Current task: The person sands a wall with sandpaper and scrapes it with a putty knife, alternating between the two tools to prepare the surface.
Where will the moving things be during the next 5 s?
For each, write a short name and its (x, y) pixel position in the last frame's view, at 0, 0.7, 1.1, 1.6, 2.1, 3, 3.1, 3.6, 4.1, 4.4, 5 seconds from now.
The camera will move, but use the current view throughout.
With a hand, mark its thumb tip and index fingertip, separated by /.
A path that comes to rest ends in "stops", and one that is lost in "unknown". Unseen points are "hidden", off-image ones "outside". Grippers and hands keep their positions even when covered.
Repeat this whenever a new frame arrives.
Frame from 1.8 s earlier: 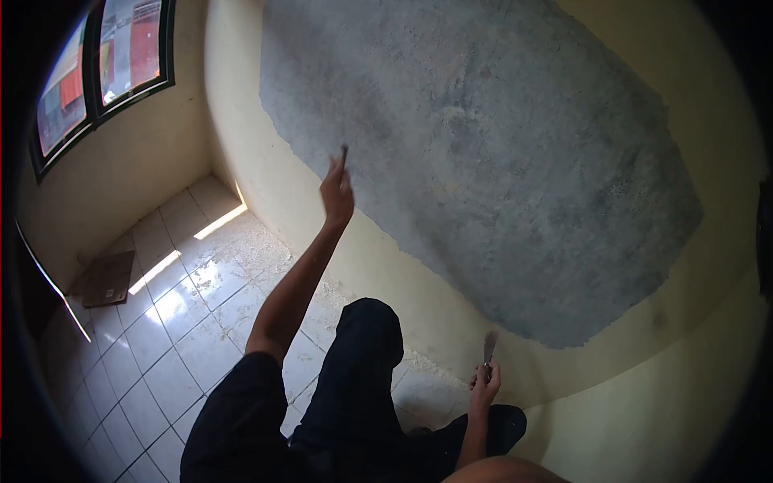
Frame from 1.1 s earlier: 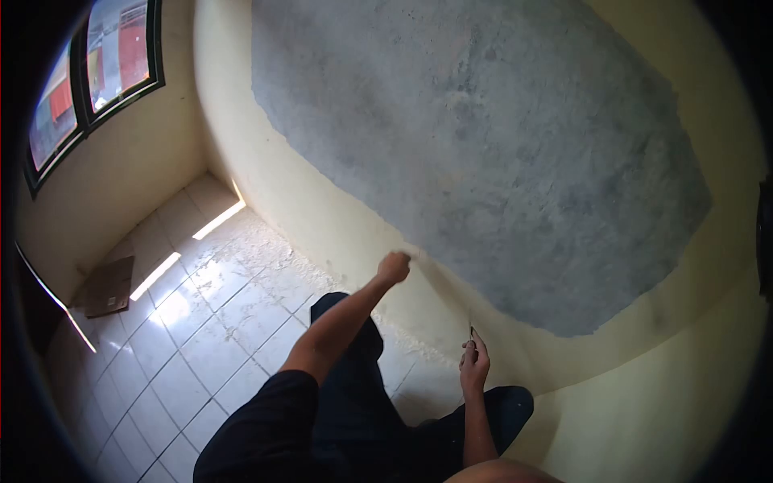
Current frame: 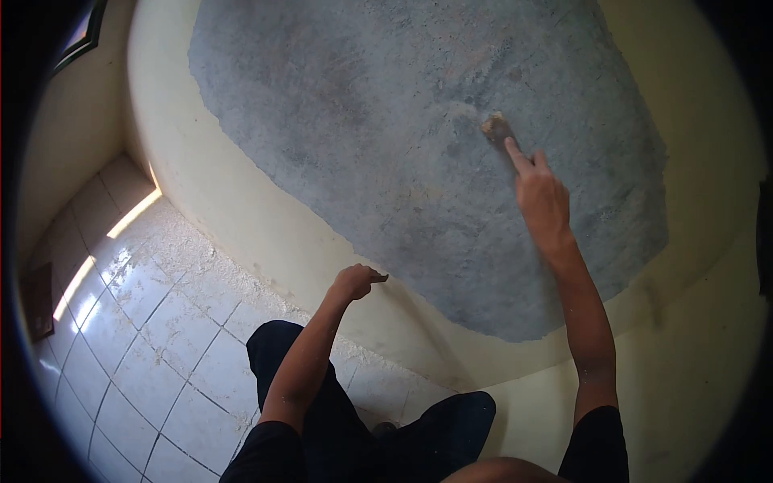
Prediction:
putty knife with wooden handle: (506, 140) (364, 267) (347, 272) (338, 260) (317, 252) (303, 244) (303, 245) (298, 245) (339, 244) (341, 251) (301, 247)
piece of sandpaper: (379, 278) (408, 257) (376, 270) (366, 245) (452, 89) (517, 0) (414, 91) (553, 10) (515, 38) (438, 61) outside
left hand: (364, 281)/(386, 277) (375, 249)/(401, 248) (350, 250)/(376, 251) (334, 236)/(363, 228) (304, 228)/(331, 216) (292, 225)/(317, 218) (290, 226)/(315, 218) (285, 226)/(308, 219) (345, 228)/(350, 222) (341, 240)/(331, 236) (292, 236)/(290, 230)
right hand: (521, 168)/(512, 139) (382, 284)/(380, 269) (437, 160)/(452, 121) (371, 254)/(377, 223) (457, 100)/(451, 86) (514, 16)/outside (421, 119)/(409, 92) (544, 23)/(551, 1) (535, 66)/(502, 45) (447, 89)/(432, 60) outside

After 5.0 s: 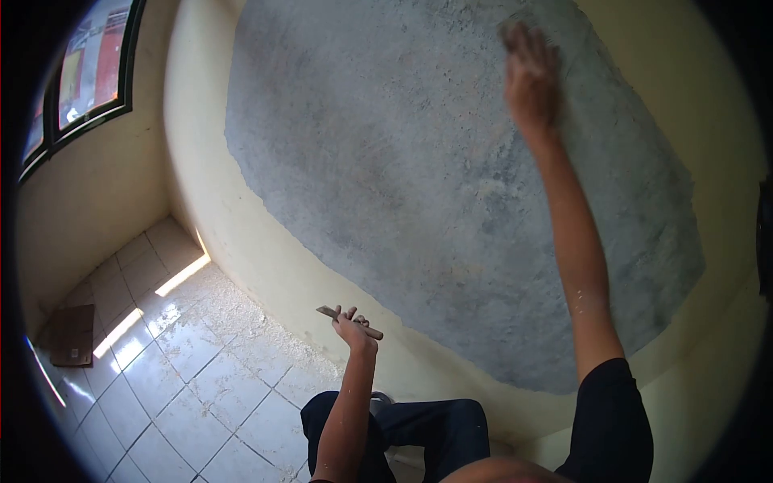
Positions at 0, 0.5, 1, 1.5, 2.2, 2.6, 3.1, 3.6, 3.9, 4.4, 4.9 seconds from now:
putty knife with wooden handle: (350, 322) (330, 326) (324, 325) (330, 323) (338, 321) (349, 323) (354, 323) (345, 323) (348, 326) (350, 327) (359, 329)
piece of sandpaper: (517, 36) (467, 20) (402, 277) (455, 180) (487, 125) (468, 147) (394, 297) (547, 61) (386, 285) (519, 105) (515, 81)
left hand: (342, 314)/(339, 306) (321, 321)/(321, 314) (314, 316)/(313, 309) (320, 315)/(321, 307) (333, 313)/(332, 305) (342, 315)/(340, 307) (349, 313)/(345, 306) (340, 313)/(336, 304) (344, 315)/(339, 305) (348, 317)/(343, 309) (356, 320)/(351, 310)
right hand: (512, 57)/(511, 32) (484, 34)/(459, 15) (414, 288)/(398, 275) (465, 214)/(449, 186) (488, 162)/(478, 128) (486, 168)/(460, 153) (408, 301)/(388, 292) (542, 85)/(542, 65) (400, 292)/(382, 284) (517, 149)/(522, 129) (533, 106)/(523, 80)

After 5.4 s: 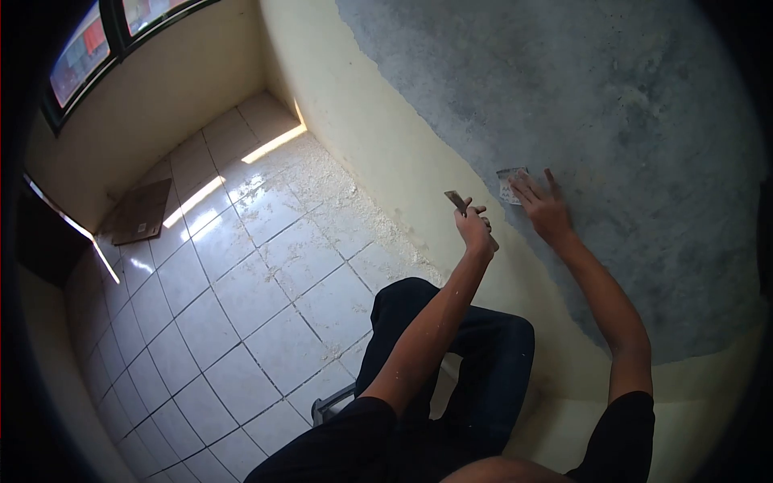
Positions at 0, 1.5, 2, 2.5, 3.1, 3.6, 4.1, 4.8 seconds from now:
putty knife with wooden handle: (471, 220) (468, 208) (429, 191) (440, 197) (447, 206) (442, 205) (448, 211) (466, 240)
piece of sandpaper: (515, 186) (482, 83) hidden outside (555, 147) (642, 9) (591, 283) (666, 435)
left hand: (470, 208)/(468, 198) (467, 196)/(463, 185) (425, 179)/(423, 170) (437, 186)/(434, 177) (444, 196)/(441, 185) (438, 195)/(435, 184) (445, 198)/(446, 190) (473, 224)/(478, 230)
right hand: (530, 203)/(512, 183) (502, 89)/(479, 72) unknown

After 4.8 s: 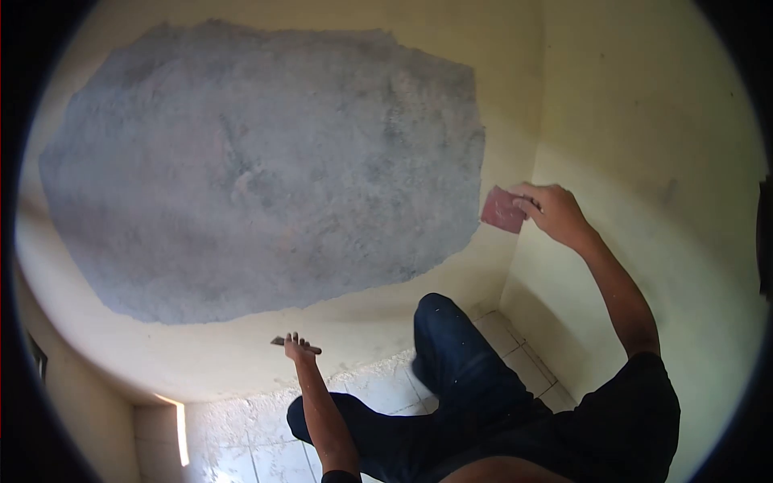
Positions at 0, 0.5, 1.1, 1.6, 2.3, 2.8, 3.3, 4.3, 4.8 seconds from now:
putty knife with wooden handle: (296, 345) (321, 325) (434, 283) (476, 254) (465, 84) (463, 133) (479, 93) (480, 85) (485, 75)
piece of sandpaper: (504, 210) (409, 304) (413, 379) stops
left hand: (286, 334)/(293, 333) (306, 317)/(314, 311) (431, 280)/(433, 279) (449, 284)/(444, 273) (430, 295)/(426, 287) (424, 295)/(420, 287) stops
right hand: (518, 202)/(516, 198) (434, 290)/(435, 283) (434, 302)/(442, 265) (475, 259)/(474, 240) (465, 90)/(464, 79) (463, 147)/(460, 126) (479, 96)/(476, 89) (481, 87)/(478, 81) (486, 78)/(484, 70)

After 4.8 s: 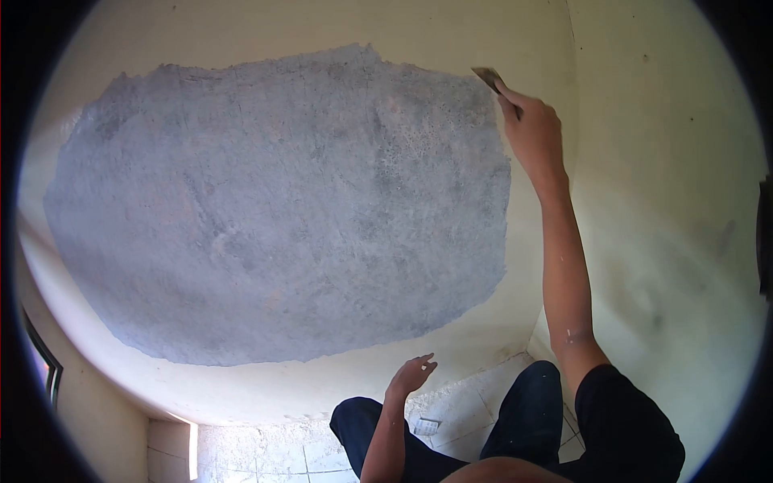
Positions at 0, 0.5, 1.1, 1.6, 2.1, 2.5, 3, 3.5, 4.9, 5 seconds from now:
putty knife with wooden handle: (502, 92) (485, 55) (488, 48) (492, 80) (514, 85) (510, 90) (518, 119) (548, 174) (519, 197) (516, 178)
right hand: (504, 98)/(501, 85) (486, 59)/(482, 49) (486, 54)/(485, 46) (491, 87)/(488, 78) (512, 92)/(509, 82) (511, 89)/(509, 83) (514, 116)/(509, 104) (549, 178)/(549, 162) (520, 207)/(520, 190) (516, 191)/(515, 174)

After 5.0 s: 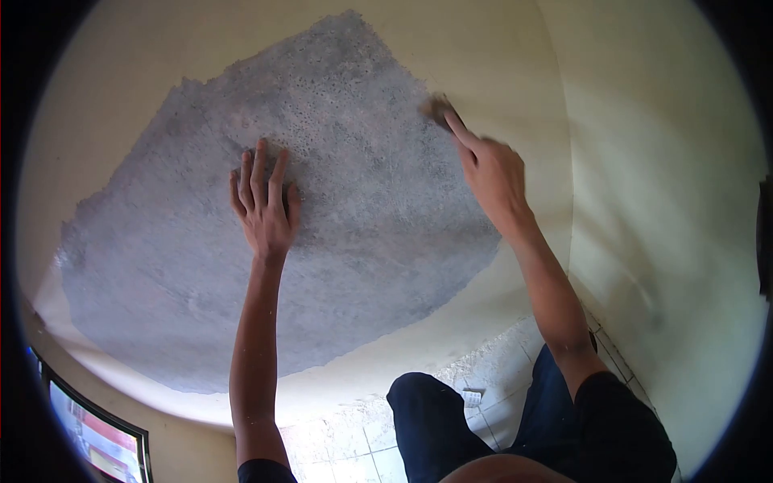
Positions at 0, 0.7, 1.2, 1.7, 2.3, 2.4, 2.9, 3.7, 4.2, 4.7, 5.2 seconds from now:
putty knife with wooden handle: (453, 122) (451, 136) (446, 124) (444, 124) (436, 110) (440, 125) (426, 99) (551, 305) (546, 299) (527, 313) (493, 345)
left hand: (291, 180)/(283, 151) (289, 182)/(281, 153) (291, 183)/(285, 153) (289, 182)/(283, 152) (290, 183)/(284, 155) (288, 180)/(282, 152) (290, 183)/(284, 156) (471, 325)/(474, 307) (488, 379)/(492, 373) (429, 385)/(438, 371) outside
right hand: (459, 142)/(451, 117) (456, 149)/(449, 130) (453, 138)/(446, 117) (450, 140)/(441, 117) (442, 125)/(432, 105) (448, 136)/(438, 118) (434, 108)/(425, 89) (544, 308)/(544, 297) (547, 303)/(546, 299) (534, 311)/(532, 297) (490, 343)/(490, 336)

